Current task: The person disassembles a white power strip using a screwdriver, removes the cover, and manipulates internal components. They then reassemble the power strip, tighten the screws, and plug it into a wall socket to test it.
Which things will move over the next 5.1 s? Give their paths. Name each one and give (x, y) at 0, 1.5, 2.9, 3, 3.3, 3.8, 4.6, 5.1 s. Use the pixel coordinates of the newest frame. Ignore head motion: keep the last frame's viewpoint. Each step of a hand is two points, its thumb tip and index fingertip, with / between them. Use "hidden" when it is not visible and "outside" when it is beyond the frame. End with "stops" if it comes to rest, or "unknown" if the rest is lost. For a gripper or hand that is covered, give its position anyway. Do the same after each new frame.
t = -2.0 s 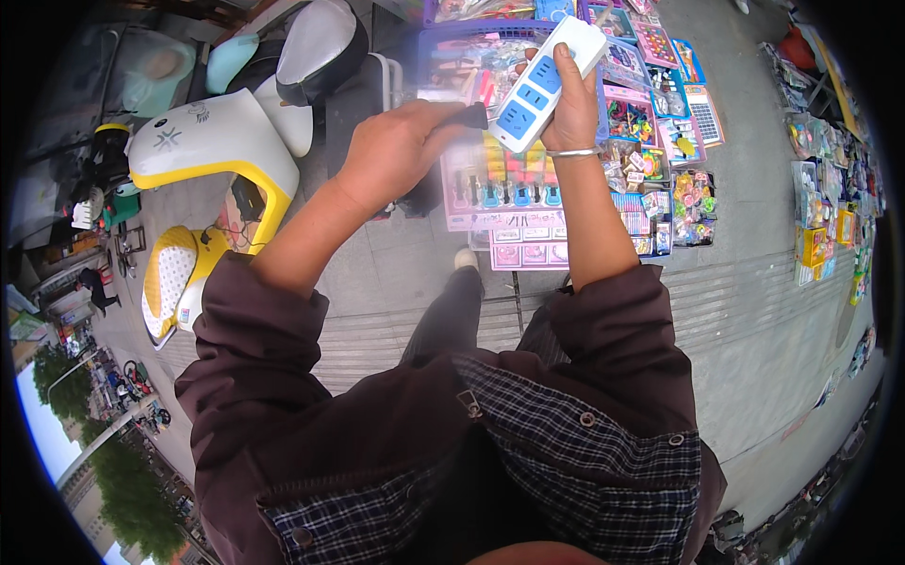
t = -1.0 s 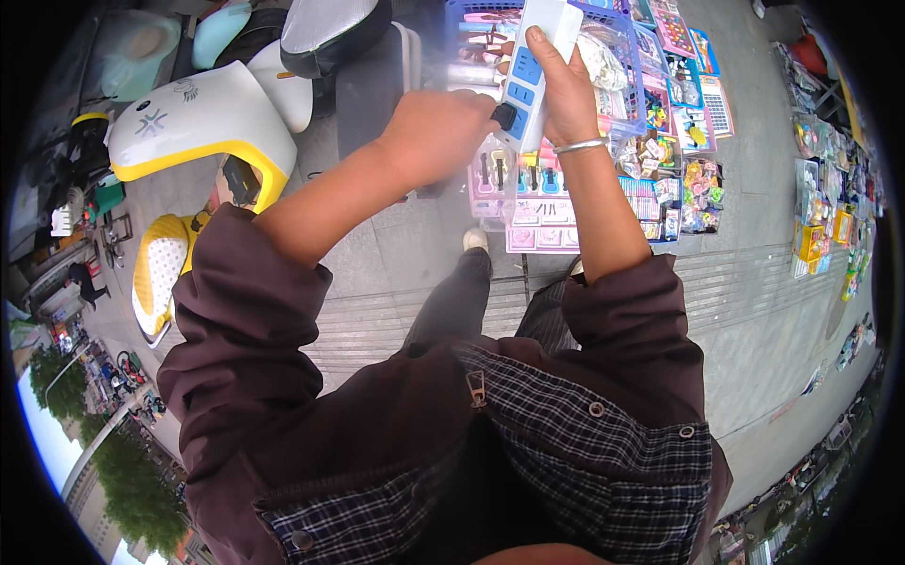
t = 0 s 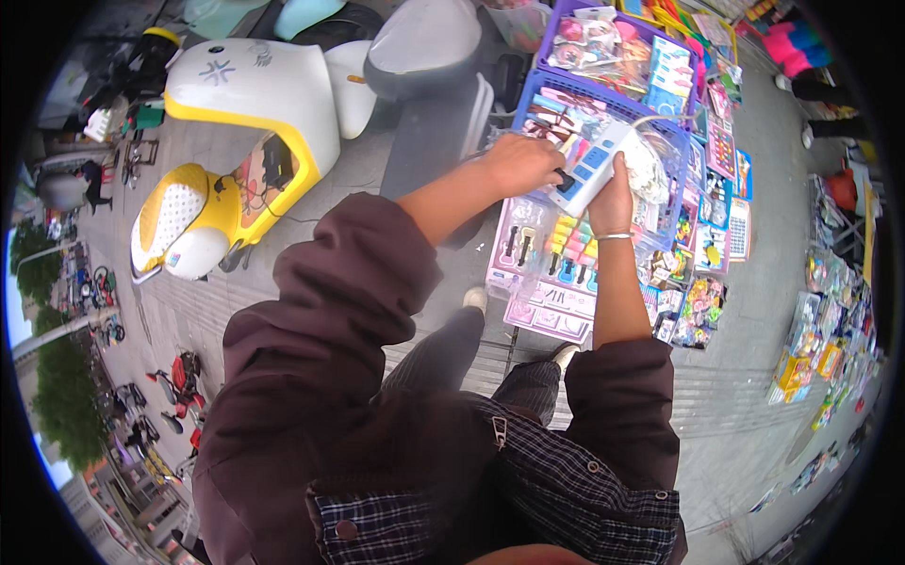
white power strip with blue sockets: (593, 167) (558, 141) (563, 151) (564, 150) (568, 151) (551, 163) (560, 160) (564, 165)
black plug with cord: (563, 179) (519, 144) (535, 152) (536, 152) (543, 156) (521, 189) (491, 184) (538, 175)
left hand: (557, 185)/(555, 171) (458, 365)/(451, 335) (356, 381)/(353, 374) (350, 381)/(347, 375) (367, 321)/(372, 316) (531, 210)/(540, 193) (526, 224)/(535, 205) (408, 355)/(409, 344)
right hand: (620, 156)/(599, 147) (671, 421)/(673, 415) (565, 142)/(572, 161) (563, 140)/(568, 160) (578, 156)/(577, 164) (584, 175)/(564, 169) (564, 171)/(567, 167) (562, 159)/(565, 161)

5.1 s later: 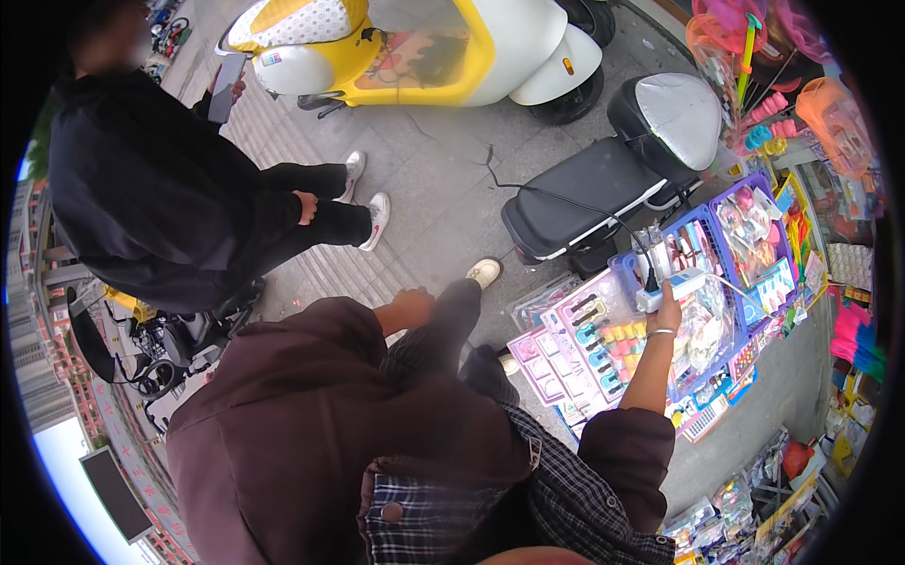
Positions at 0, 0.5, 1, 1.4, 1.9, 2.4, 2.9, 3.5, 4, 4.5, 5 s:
left hand: (426, 317)/(431, 308) (391, 371)/(391, 361) (436, 347)/(437, 337) (452, 411)/(453, 402) (592, 434)/(590, 420) (628, 474)/(611, 465) (730, 504)/(732, 503) (754, 485)/(750, 484) (823, 396)/(824, 383) unknown
right hand: (666, 280)/(663, 280) (643, 341)/(650, 326) (512, 559)/(508, 555) (443, 552)/(438, 548) outside (724, 562)/(727, 556) (774, 535)/(774, 532) (824, 471)/(822, 466) (840, 438)/(834, 436) unknown

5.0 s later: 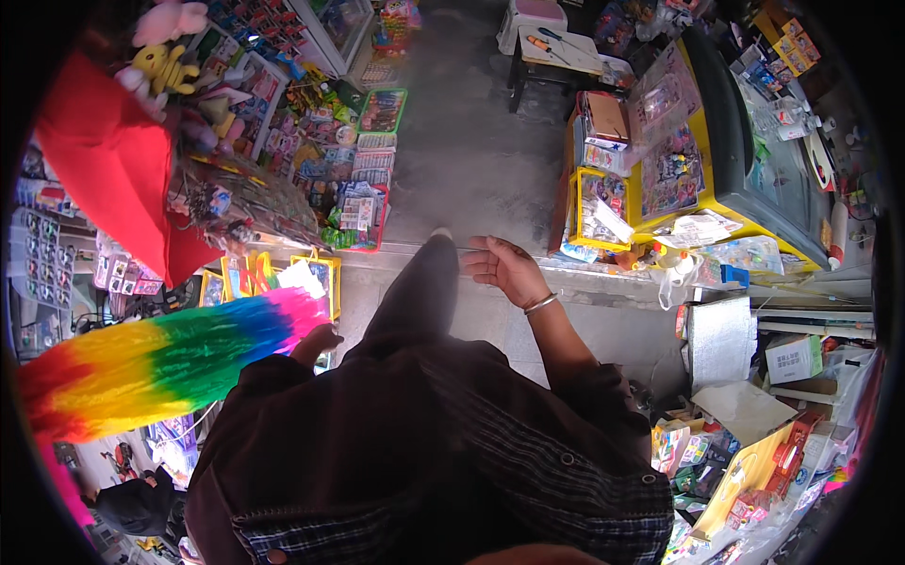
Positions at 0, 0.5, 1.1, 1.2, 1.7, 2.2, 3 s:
orange-handled screwdriver: (546, 49) (546, 49) (546, 66) (546, 70) (542, 48) (552, 63) (357, 305)
long blue-handled screwdriver: (568, 42) (568, 42) (572, 41) (572, 49) (565, 33) (560, 79) (319, 335)
left hand: (344, 339)/(335, 331) (392, 139)/(389, 137) (539, 42)/(543, 38) (541, 47)/(546, 44) (524, 23)/(528, 27) (534, 45)/(548, 60) (531, 186)/(544, 217)
right hand: (495, 237)/(473, 242) (543, 115)/(533, 119) (542, 64)/(533, 74) (534, 67)/(530, 77) (534, 51)/(534, 55) (555, 54)/(551, 71) (349, 346)/(363, 359)

